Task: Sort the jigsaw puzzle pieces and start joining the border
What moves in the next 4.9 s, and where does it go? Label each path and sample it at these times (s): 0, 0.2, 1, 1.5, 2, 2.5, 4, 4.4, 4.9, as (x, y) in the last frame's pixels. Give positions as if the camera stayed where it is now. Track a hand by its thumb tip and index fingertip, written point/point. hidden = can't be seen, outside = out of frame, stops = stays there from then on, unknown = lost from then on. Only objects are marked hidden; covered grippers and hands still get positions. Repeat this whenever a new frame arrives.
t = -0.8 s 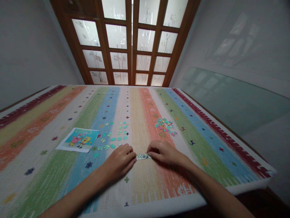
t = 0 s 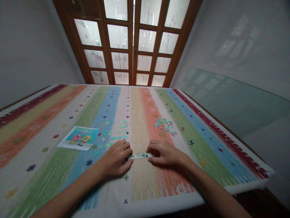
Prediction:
left hand: (133, 159)/(130, 160) (131, 159)/(129, 161) (130, 159)/(128, 161) (131, 158)/(129, 161) (130, 160)/(130, 161) (130, 159)/(129, 161) (106, 130)/(108, 130) (99, 128)/(103, 128) (94, 128)/(100, 129)

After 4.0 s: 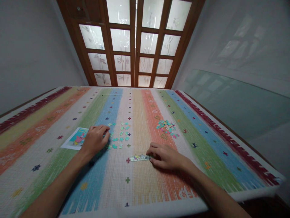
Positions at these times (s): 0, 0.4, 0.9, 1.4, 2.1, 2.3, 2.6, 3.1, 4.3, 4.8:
left hand: (108, 131)/(110, 132) (101, 130)/(105, 130) (97, 130)/(102, 130) (103, 131)/(108, 128) (114, 135)/(116, 130) (115, 136)/(117, 133) (116, 136)/(116, 131) (116, 136)/(116, 132) (115, 132)/(116, 129) (125, 132)/(125, 126)

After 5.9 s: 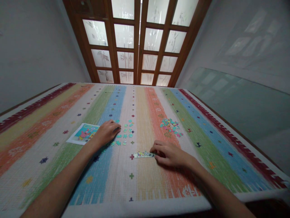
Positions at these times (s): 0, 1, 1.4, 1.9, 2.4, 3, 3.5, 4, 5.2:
pale green border puzzle piece: hidden hidden hidden (122, 124) (134, 153) stops
left hand: (119, 130)/(120, 130) (121, 129)/(121, 130) (122, 128)/(122, 129) (121, 125)/(125, 124) (132, 151)/(135, 157) (131, 156)/(131, 158) (132, 156)/(126, 160) (131, 155)/(126, 160) (133, 156)/(128, 161)

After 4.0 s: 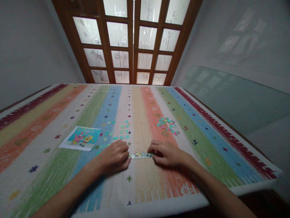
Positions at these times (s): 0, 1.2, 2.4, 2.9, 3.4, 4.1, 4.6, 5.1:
green-turquoise border puzzle piece: (105, 139) (105, 139) (105, 139) (105, 139) (105, 139) (105, 139) (106, 139) (132, 151)
left hand: (129, 157)/(123, 162) (130, 157)/(125, 163) (128, 158)/(124, 162) (121, 140)/(119, 143) (101, 126)/(102, 126) (106, 139)/(101, 140) (106, 139)/(102, 141) (130, 150)/(128, 153)
right hand: (155, 158)/(149, 157) (155, 157)/(148, 156) (158, 156)/(155, 156) (157, 156)/(155, 156) (152, 158)/(148, 154) (153, 157)/(149, 155) (153, 158)/(149, 156) (150, 156)/(145, 151)

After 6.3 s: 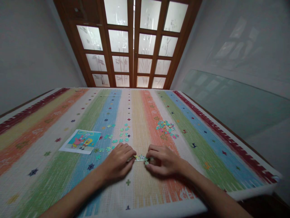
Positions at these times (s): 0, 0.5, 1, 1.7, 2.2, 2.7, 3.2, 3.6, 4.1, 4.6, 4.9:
green-turquoise border puzzle piece: (147, 160) (154, 157) stops
left hand: (134, 158)/(135, 160) (131, 161)/(131, 162) (128, 158)/(129, 160) (128, 157)/(127, 162) (129, 157)/(127, 162) (128, 158)/(127, 163) (130, 160)/(127, 163) (130, 162)/(128, 162) (119, 142)/(119, 141) (111, 135)/(112, 128) (111, 134)/(111, 129)
right hand: (148, 166)/(148, 164) (158, 162)/(158, 160) (159, 161)/(159, 159) (158, 159)/(156, 158) (157, 159)/(158, 159) (156, 160)/(155, 160) (158, 160)/(155, 159) (159, 160)/(156, 159) (157, 161)/(155, 157) (156, 160)/(154, 157) (156, 157)/(155, 157)

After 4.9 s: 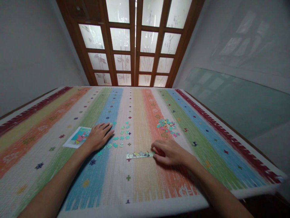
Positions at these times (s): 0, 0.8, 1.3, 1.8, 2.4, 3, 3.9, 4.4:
turquoise border puzzle piece: hidden (108, 128) (118, 133) (139, 157) (143, 161) (158, 154) stops
left hand: (112, 131)/(112, 127) (108, 129)/(108, 129) (117, 133)/(116, 134) (136, 159)/(137, 161) (139, 162)/(139, 164) (132, 156)/(130, 158) stops
right hand: (157, 155)/(155, 154) (156, 148)/(154, 150) (154, 150)/(153, 151) (146, 160)/(145, 158) (145, 163)/(147, 164) (159, 153)/(161, 156) stops

